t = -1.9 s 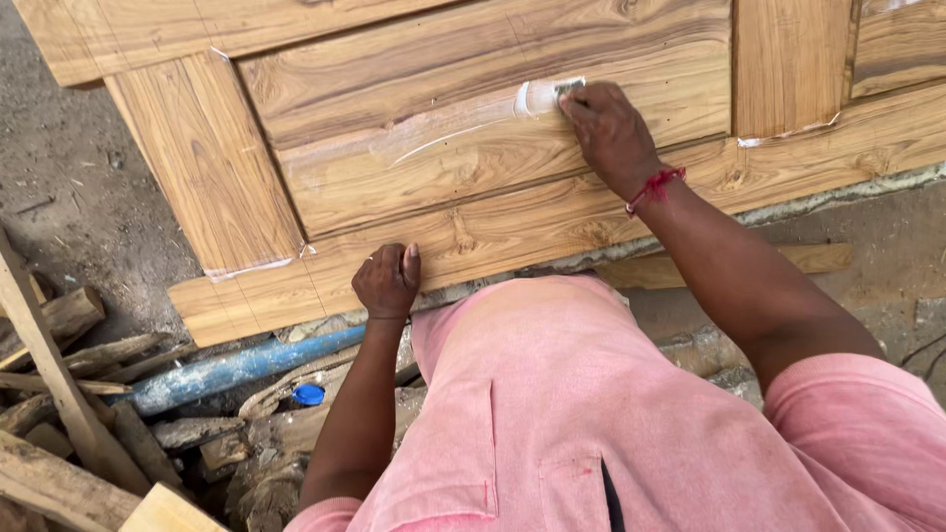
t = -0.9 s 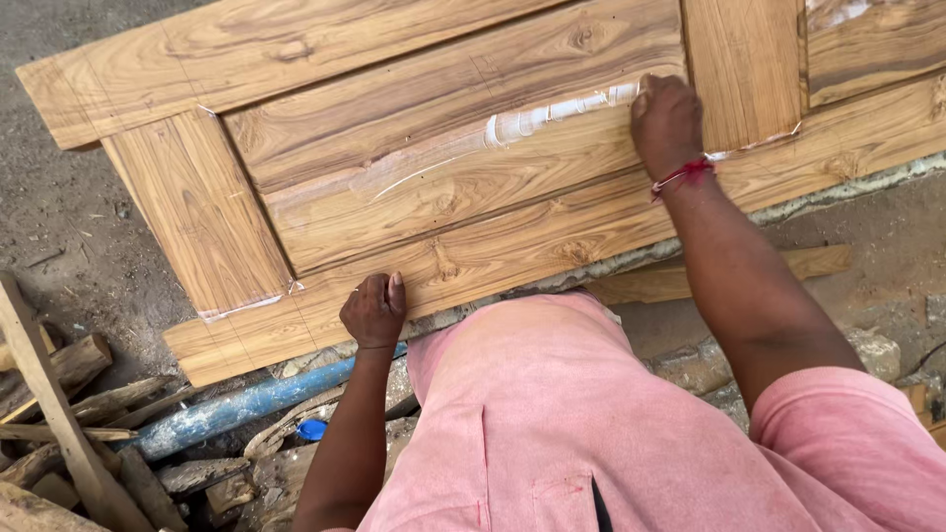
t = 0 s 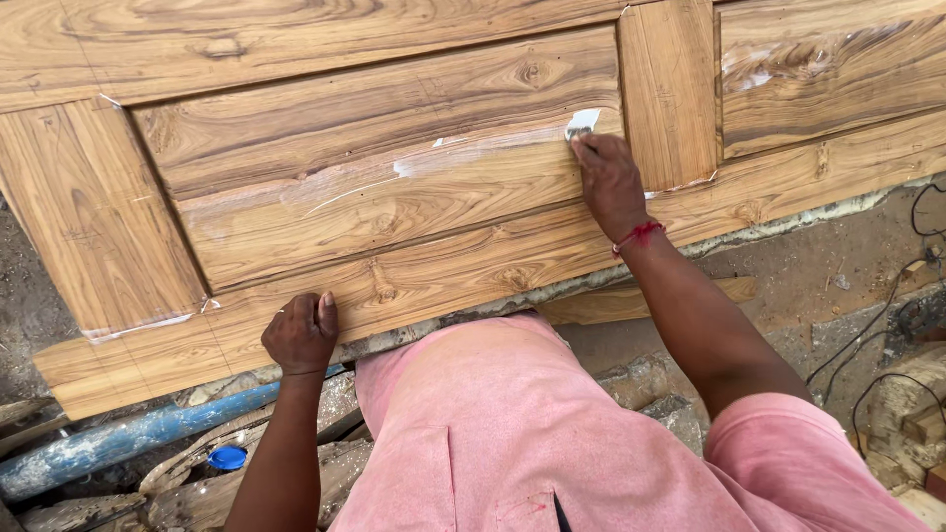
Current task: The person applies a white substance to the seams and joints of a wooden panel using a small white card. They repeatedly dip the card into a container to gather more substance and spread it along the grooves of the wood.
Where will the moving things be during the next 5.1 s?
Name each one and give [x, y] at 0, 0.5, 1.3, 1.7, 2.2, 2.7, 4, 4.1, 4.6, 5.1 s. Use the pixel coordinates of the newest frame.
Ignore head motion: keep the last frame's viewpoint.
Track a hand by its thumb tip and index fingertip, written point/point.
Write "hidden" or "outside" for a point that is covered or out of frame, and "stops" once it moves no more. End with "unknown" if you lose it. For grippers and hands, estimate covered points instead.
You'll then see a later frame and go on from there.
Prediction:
small white card: [582, 124] [599, 121] [592, 122] [606, 123] [540, 188] [524, 199] [398, 278] stops
left hand: [325, 292]/[316, 306] [321, 291]/[314, 310] [316, 285]/[312, 309] [318, 280]/[315, 305] [552, 218]/[545, 231] [529, 226]/[517, 244] [409, 296]/[414, 313] [410, 298]/[415, 314] stops
right hand: [591, 154]/[582, 140] [621, 151]/[612, 136] [595, 131]/[594, 112] [604, 136]/[598, 121] [555, 197]/[548, 184] [578, 204]/[564, 178] [624, 157]/[616, 119] [625, 162]/[616, 124] [638, 148]/[621, 119] [639, 137]/[617, 110]

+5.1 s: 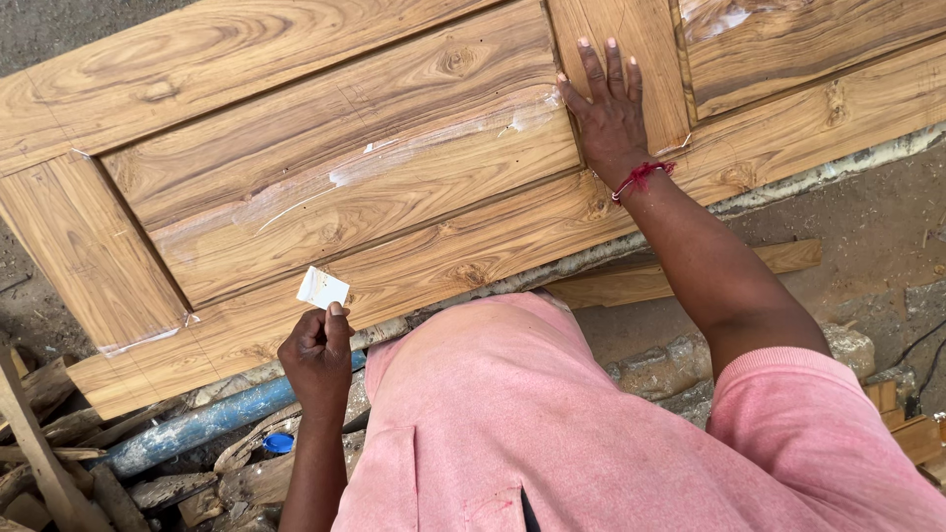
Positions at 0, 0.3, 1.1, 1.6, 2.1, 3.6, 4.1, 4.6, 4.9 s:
small white card: [322, 290] [310, 301] [326, 296] [311, 282] [227, 326] [104, 330] [114, 333] [75, 383] [70, 391]
left hand: [335, 309]/[345, 327] [325, 317]/[337, 333] [340, 315]/[349, 334] [327, 304]/[335, 322] [236, 342]/[254, 348] [117, 346]/[136, 362] [129, 351]/[138, 360] [89, 392]/[105, 410] [85, 401]/[104, 419]
right hand: [592, 109]/[563, 84] [594, 135]/[571, 106] [544, 159]/[525, 113] [507, 186]/[491, 177] [357, 182]/[375, 135] [160, 332]/[132, 307] [151, 309]/[114, 300] [175, 235]/[166, 233] [144, 230]/[153, 236]

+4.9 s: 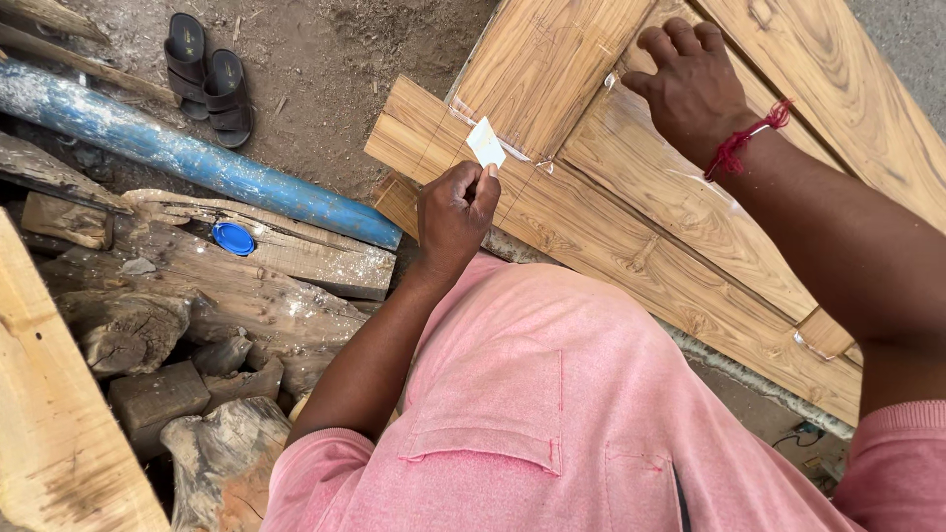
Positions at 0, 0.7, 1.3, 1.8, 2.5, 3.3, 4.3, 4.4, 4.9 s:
small white card: [486, 143] [516, 151] [524, 161] [516, 156] [546, 147] [559, 156] [625, 73] [625, 73] [620, 81]
left hand: [493, 168]/[479, 196] [520, 174]/[504, 203] [528, 185]/[512, 213] [519, 182]/[505, 211] [549, 172]/[531, 200] [563, 187]/[549, 202] [519, 285]/[511, 296] stops
right hand: [652, 84]/[623, 82] [661, 88]/[614, 74] [646, 82]/[609, 78] [630, 90]/[621, 61] [661, 76]/[672, 44] [587, 160]/[577, 149] [641, 65]/[637, 60] stops

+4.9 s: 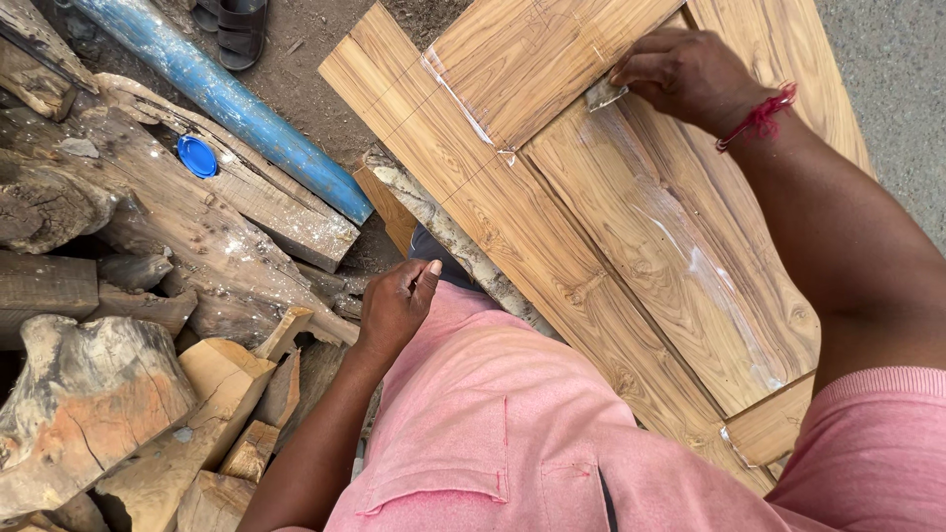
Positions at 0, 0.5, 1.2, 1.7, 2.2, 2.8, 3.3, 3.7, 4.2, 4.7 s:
small white card: [605, 93] [611, 86] [639, 87] [649, 285] [654, 305] outside outside outside outside [611, 130]
left hand: [438, 265]/[431, 276] [437, 268]/[430, 279] [467, 277]/[462, 271] [639, 308]/[618, 308] [644, 321]/[627, 328] outside outside outside outside [591, 148]/[577, 151]
right hand: [627, 85]/[623, 78] [630, 78]/[629, 75] [643, 105]/[657, 111] [650, 309]/[673, 273] [664, 345]/[680, 299] [607, 187]/[652, 165] [573, 144]/[622, 111] [570, 139]/[608, 102] [631, 219]/[667, 196] [597, 184]/[650, 124]

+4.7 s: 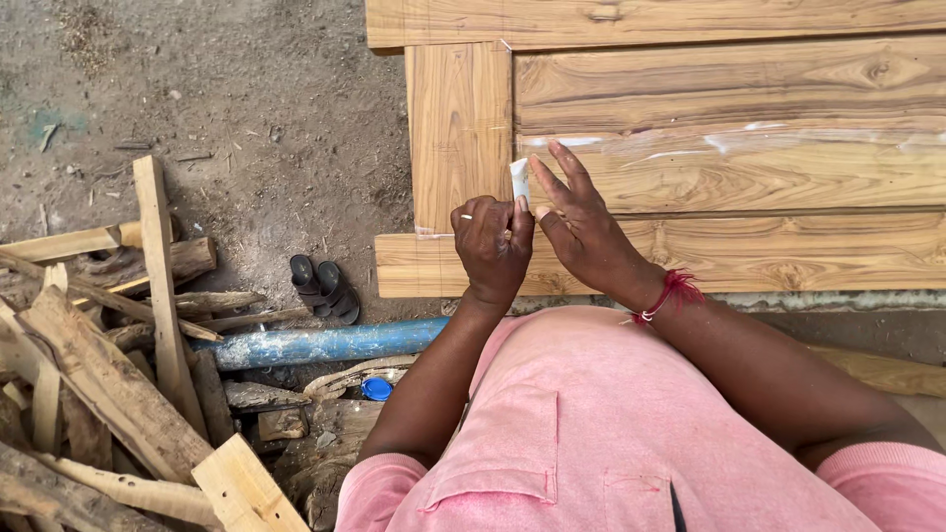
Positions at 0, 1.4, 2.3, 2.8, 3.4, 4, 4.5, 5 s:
small white card: [520, 180] [435, 213] [463, 204] [502, 207] [672, 184] [633, 206] [592, 220] [624, 196]
left hand: [522, 198]/[515, 209] [433, 227]/[432, 246] [460, 220]/[458, 238] [499, 215]/[494, 241] [671, 203]/[666, 216] [637, 224]/[633, 238] [596, 234]/[593, 253] [625, 212]/[617, 233]
right hand: [543, 213]/[533, 158] [658, 171]/[636, 133] [612, 165]/[596, 123] [734, 172]/[717, 128] [692, 215]/[688, 167] [733, 178]/[714, 139] [713, 161]/[693, 126] [690, 168]/[663, 132]

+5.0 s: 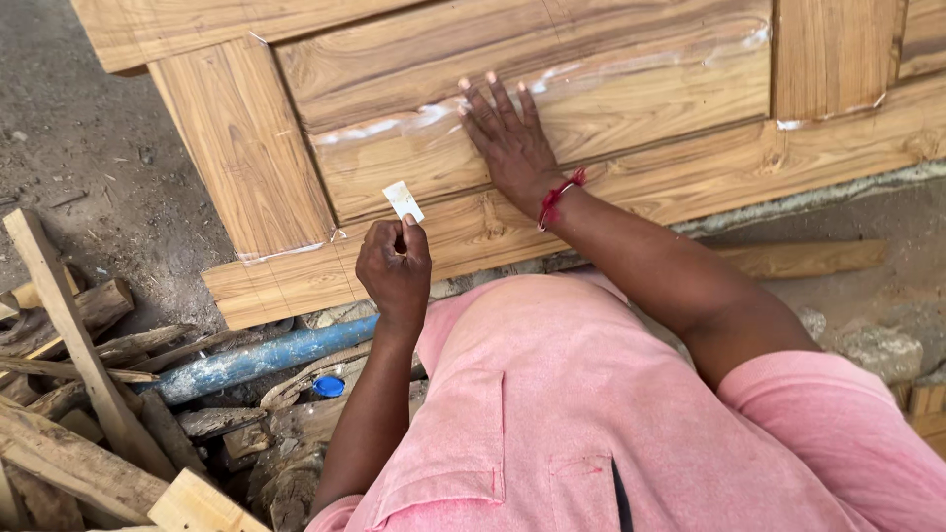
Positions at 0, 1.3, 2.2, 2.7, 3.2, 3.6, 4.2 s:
small white card: [402, 202] [583, 140] [916, 360] [798, 442] [865, 481] [827, 484] [842, 491]
wooden glue stick: hidden hidden hidden [891, 476] [891, 476] [891, 476] [924, 483]
left hand: [407, 219]/[407, 241] [577, 173]/[570, 179] [889, 170]/[864, 168] [873, 162]/[854, 159] outside outside [906, 462]/[896, 454]
right hand: [504, 140]/[467, 109] [681, 175]/[664, 204] [916, 368]/[902, 359] [803, 443]/[794, 447] [858, 478]/[849, 480] [831, 481]/[818, 485] [844, 493]/[836, 493]

